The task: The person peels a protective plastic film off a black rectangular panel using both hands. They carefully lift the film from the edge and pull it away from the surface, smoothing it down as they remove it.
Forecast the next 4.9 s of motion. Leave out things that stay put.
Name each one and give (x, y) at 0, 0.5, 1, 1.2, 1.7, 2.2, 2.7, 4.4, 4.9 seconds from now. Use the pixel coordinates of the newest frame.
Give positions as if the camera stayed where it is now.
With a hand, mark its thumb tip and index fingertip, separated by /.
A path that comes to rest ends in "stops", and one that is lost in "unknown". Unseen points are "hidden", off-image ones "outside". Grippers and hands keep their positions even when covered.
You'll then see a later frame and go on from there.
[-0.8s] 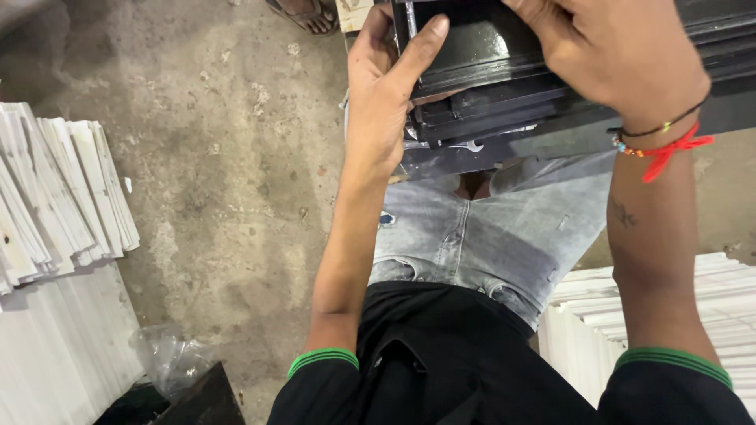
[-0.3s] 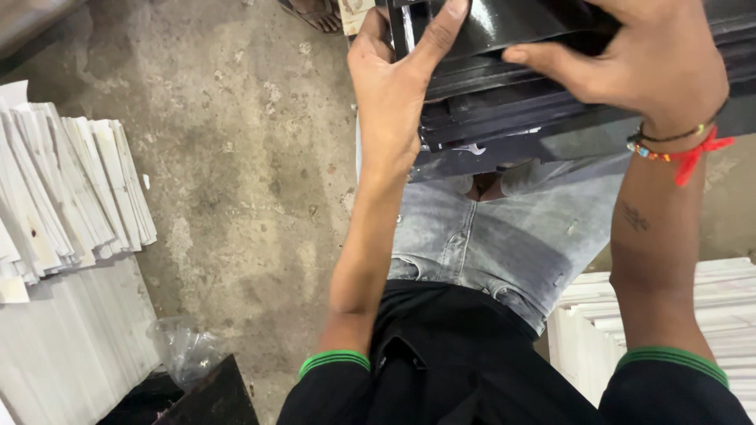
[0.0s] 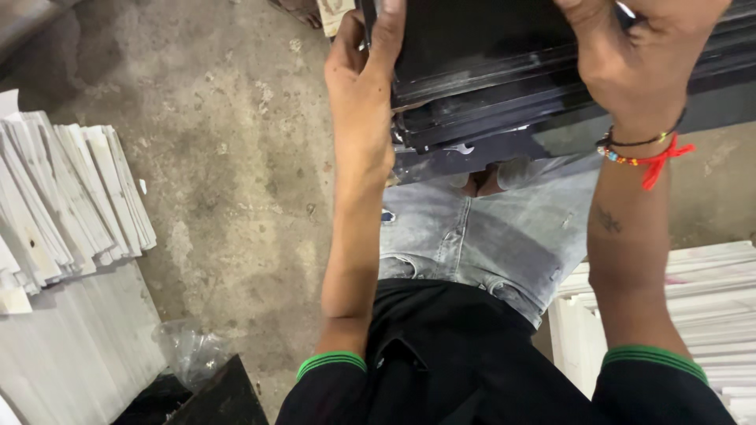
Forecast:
glossy black film sheet: (520, 18) (522, 8) (522, 18) (524, 13) (512, 3) (537, 18) (499, 13) (528, 17) (502, 16)
left hand: (396, 10)/(399, 13) (403, 21)/(401, 29) (403, 17)/(402, 30) (399, 17)/(400, 34) (396, 31)/(395, 34) (390, 35)/(390, 31) (389, 37)/(391, 30) (402, 22)/(405, 52) (413, 33)/(412, 22)
right hand: (572, 7)/(596, 12) (562, 3)/(574, 0) outside outside (616, 8)/(613, 4) (570, 14)/(561, 4) (591, 11)/outside unknown

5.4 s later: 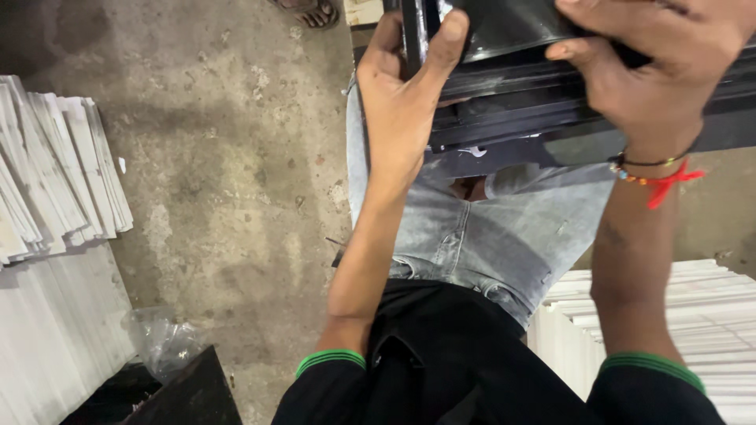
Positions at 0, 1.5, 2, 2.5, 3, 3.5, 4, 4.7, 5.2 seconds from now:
glossy black film sheet: (532, 24) (541, 33) (505, 36) (552, 35) (531, 32) (540, 42) (539, 37) (524, 18) outside
left hand: (458, 22)/(449, 27) (448, 39)/(444, 18) (448, 31)/(438, 30) (452, 35)/(442, 31) (447, 34)/(446, 31) (449, 35)/(440, 35) (446, 38)/(438, 42) (432, 43)/(436, 31) (430, 46)/(435, 37)

